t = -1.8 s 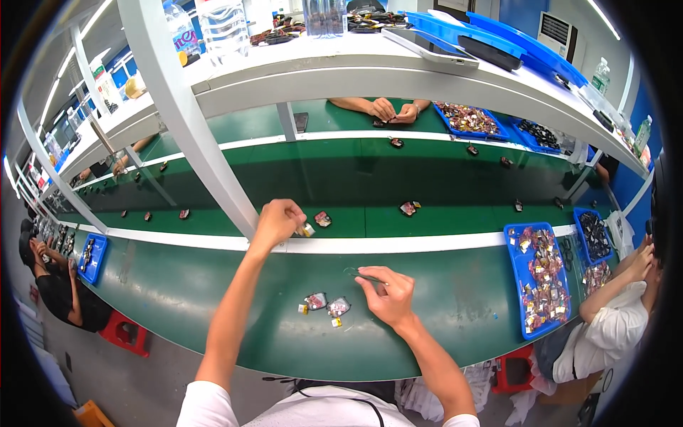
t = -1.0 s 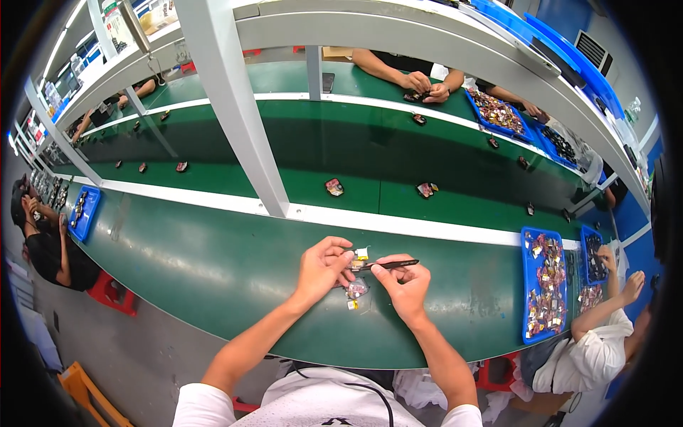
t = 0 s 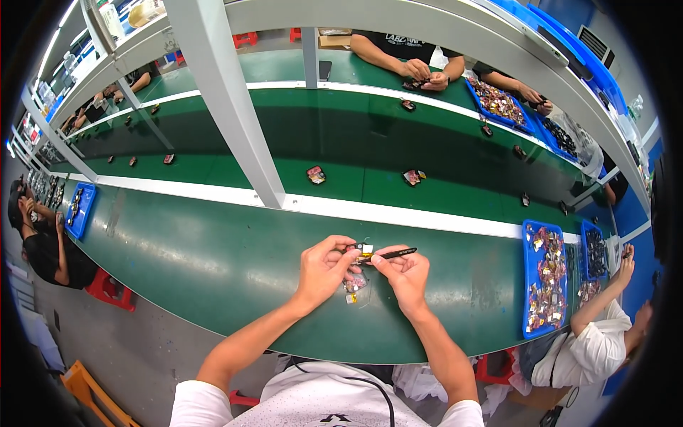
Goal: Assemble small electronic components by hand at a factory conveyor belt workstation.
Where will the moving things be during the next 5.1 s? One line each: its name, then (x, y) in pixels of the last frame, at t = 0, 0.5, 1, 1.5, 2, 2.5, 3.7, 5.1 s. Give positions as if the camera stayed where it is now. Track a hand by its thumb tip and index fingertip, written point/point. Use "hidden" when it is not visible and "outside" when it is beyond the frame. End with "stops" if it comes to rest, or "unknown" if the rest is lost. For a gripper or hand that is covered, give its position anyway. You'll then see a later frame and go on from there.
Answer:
black tweezers: (391, 254) (392, 261) (392, 264) (388, 267) (381, 279) (387, 263) (397, 249) (394, 251)
small circuit module with battery: (361, 253) (359, 258) (359, 257) (357, 255) (361, 257) (329, 166) (303, 163) (303, 163)
small circuit module with battery: (413, 177) (413, 177) (413, 177) (413, 177) (413, 177) (413, 177) (354, 223) (360, 250)
left hand: (355, 252)/(354, 244) (353, 251)/(360, 247) (352, 252)/(359, 245) (350, 249)/(356, 244) (355, 256)/(357, 246) (326, 161)/(325, 161) (343, 214)/(345, 210) (351, 250)/(355, 242)
right hand: (376, 259)/(378, 253) (376, 262)/(379, 258) (376, 265)/(380, 261) (371, 266)/(375, 263) (367, 274)/(367, 274) (376, 259)/(381, 256) (384, 250)/(388, 246) (380, 253)/(383, 249)

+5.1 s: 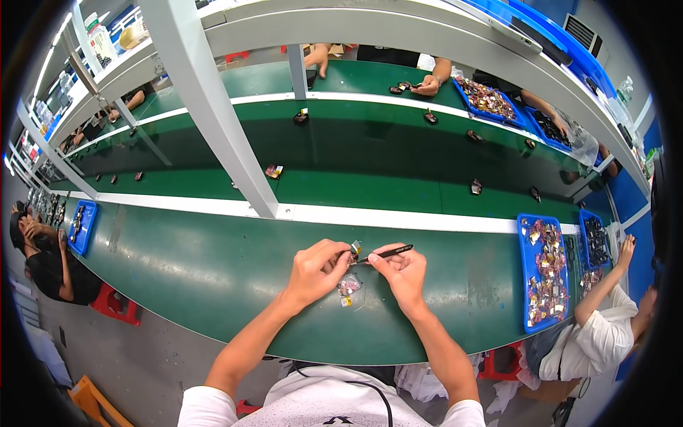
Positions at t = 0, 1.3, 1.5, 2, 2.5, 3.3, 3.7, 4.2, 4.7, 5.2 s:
black tweezers: (386, 253) (384, 267) (383, 267) (385, 263) (379, 273) (371, 286) (386, 258) (384, 256) stops
small circuit module with battery: (351, 254) (356, 255) (355, 254) (353, 255) (353, 255) (357, 263) (338, 199) (279, 181) stops
small circuit module with battery: (322, 278) (322, 278) (322, 278) (322, 278) (322, 278) (322, 278) (322, 278) (322, 278) (313, 277) (331, 256)
left hand: (344, 255)/(347, 247) (344, 249)/(350, 243) (344, 249)/(350, 241) (343, 250)/(348, 242) (342, 250)/(346, 243) (348, 260)/(346, 252) (331, 191)/(329, 189) (322, 265)/(328, 252) (319, 279)/(319, 266) (328, 245)/(325, 247)
right hand: (373, 256)/(375, 252) (368, 264)/(370, 260) (367, 264)/(370, 259) (368, 264)/(372, 260) (363, 269)/(367, 264) (360, 281)/(355, 282) (373, 256)/(378, 252) stops

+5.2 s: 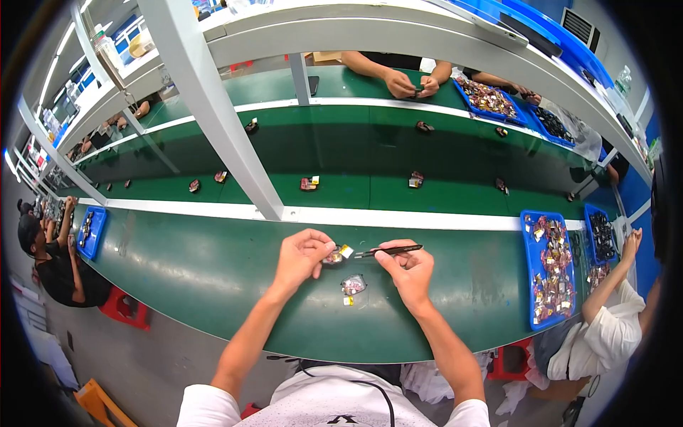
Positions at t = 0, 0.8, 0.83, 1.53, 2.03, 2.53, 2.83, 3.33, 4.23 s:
black tweezers: (391, 251) (383, 258) (383, 258) (386, 257) (387, 261) (385, 269) (391, 261) (389, 265) (388, 267)
small circuit module with battery: (335, 255) (350, 260) stops
left hand: (333, 245)/(330, 247) (346, 258)/(343, 253) (346, 258)/(343, 253) (348, 258)/(345, 252) (345, 254)/(349, 251) (344, 255)/(351, 250) (340, 252)/(349, 249) stops
right hand: (379, 254)/(382, 248) (369, 263)/(373, 258) (368, 263)/(373, 258) (370, 263)/(373, 256) (371, 266)/(374, 260) (367, 269)/(370, 266) (374, 263)/(377, 259) (370, 268)/(375, 264) (370, 268)/(374, 265)

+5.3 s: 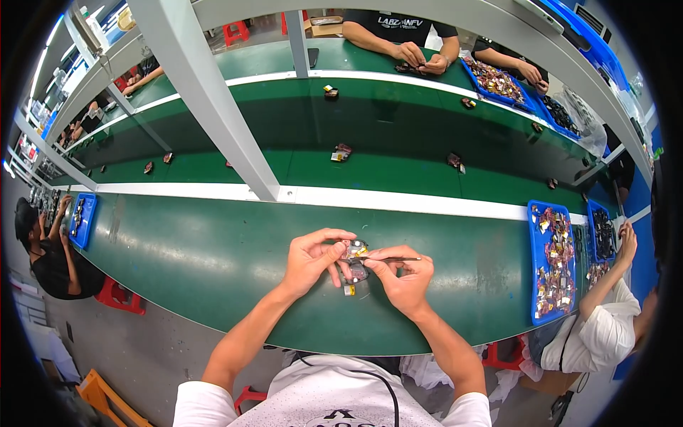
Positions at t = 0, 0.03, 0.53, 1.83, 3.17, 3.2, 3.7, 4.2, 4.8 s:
black tweezers: (390, 259) (389, 259) (390, 256) (376, 278) (389, 250) (391, 248) (394, 245) (394, 246) (398, 238)
small circuit module with battery: (354, 251) (354, 251) (355, 251) (352, 252) (356, 191) (359, 182) (325, 158) stops
small circuit module with battery: (341, 153) (341, 153) (341, 153) (341, 153) (341, 153) (341, 153) (318, 137) (301, 125) (356, 244)
left hand: (342, 244)/(353, 238) (342, 244)/(353, 237) (345, 247)/(352, 236) (347, 249)/(350, 237) (353, 183)/(354, 186) (353, 173)/(354, 176) (295, 148)/(296, 142) (294, 151)/(297, 146) (350, 234)/(352, 227)
right hand: (369, 259)/(373, 256) (369, 259)/(373, 256) (370, 258)/(374, 253) (362, 269)/(360, 271) (377, 248)/(381, 244) (379, 245)/(383, 242) (380, 241)/(385, 236) stops

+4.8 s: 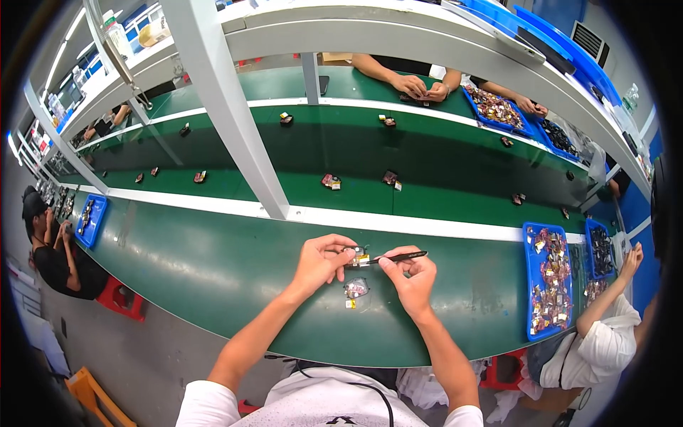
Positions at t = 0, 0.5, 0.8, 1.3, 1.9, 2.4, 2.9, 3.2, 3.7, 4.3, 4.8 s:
black tweezers: (397, 257) (391, 261) (393, 259) (394, 258) (394, 266) (392, 268) (388, 274) (384, 282) (385, 272) (379, 270) (378, 270)
small circuit module with battery: (359, 257) (348, 252) (349, 252) (352, 252) (353, 254) (353, 254) (353, 254) (355, 258) (363, 247) (344, 189) (344, 189)
small circuit module with battery: (392, 179) (392, 179) (392, 179) (392, 179) (392, 179) (392, 179) (392, 179) (392, 179) (392, 179) (333, 168) (324, 183)
left hand: (353, 253)/(355, 247) (354, 255)/(355, 246) (355, 256)/(358, 247) (356, 257)/(359, 249) (354, 256)/(360, 249) (354, 256)/(360, 249) (352, 256)/(359, 249) (356, 264)/(361, 252) (358, 240)/(358, 233) (328, 168)/(328, 161) (323, 181)/(321, 174)
right hand: (382, 259)/(387, 255) (377, 264)/(382, 259) (379, 263)/(382, 256) (380, 264)/(382, 257) (376, 266)/(380, 262) (375, 269)/(379, 265) (371, 273)/(375, 269) (368, 276)/(370, 276) (375, 267)/(377, 264) (373, 267)/(377, 263) (369, 268)/(372, 265)

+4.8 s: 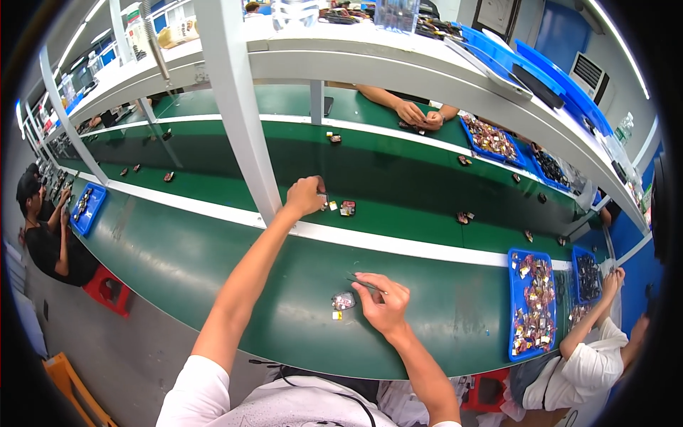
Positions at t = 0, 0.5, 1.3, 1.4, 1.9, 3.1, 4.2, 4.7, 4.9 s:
black tweezers: (367, 285) (379, 281) (370, 284) (373, 283) (378, 279) (379, 290) (374, 292) (363, 305) (370, 289)
small circuit module with battery: (323, 199) (323, 258) (329, 260) (330, 260) (332, 258) (341, 261) (336, 259) (347, 271) (352, 255)
left hand: (320, 198)/(319, 192) (332, 259)/(335, 256) (339, 274)/(342, 267) (340, 275)/(342, 267) (340, 275)/(344, 265) (338, 272)/(350, 263) (340, 275)/(348, 261) (343, 278)/(348, 270) (340, 252)/(342, 246)
right hand: (358, 283)/(362, 280) (366, 281)/(370, 279) (359, 283)/(363, 279) (361, 283)/(365, 279) (365, 280)/(369, 278) (362, 286)/(367, 284) (357, 288)/(361, 284) (352, 296)/(350, 294) (359, 284)/(362, 282)

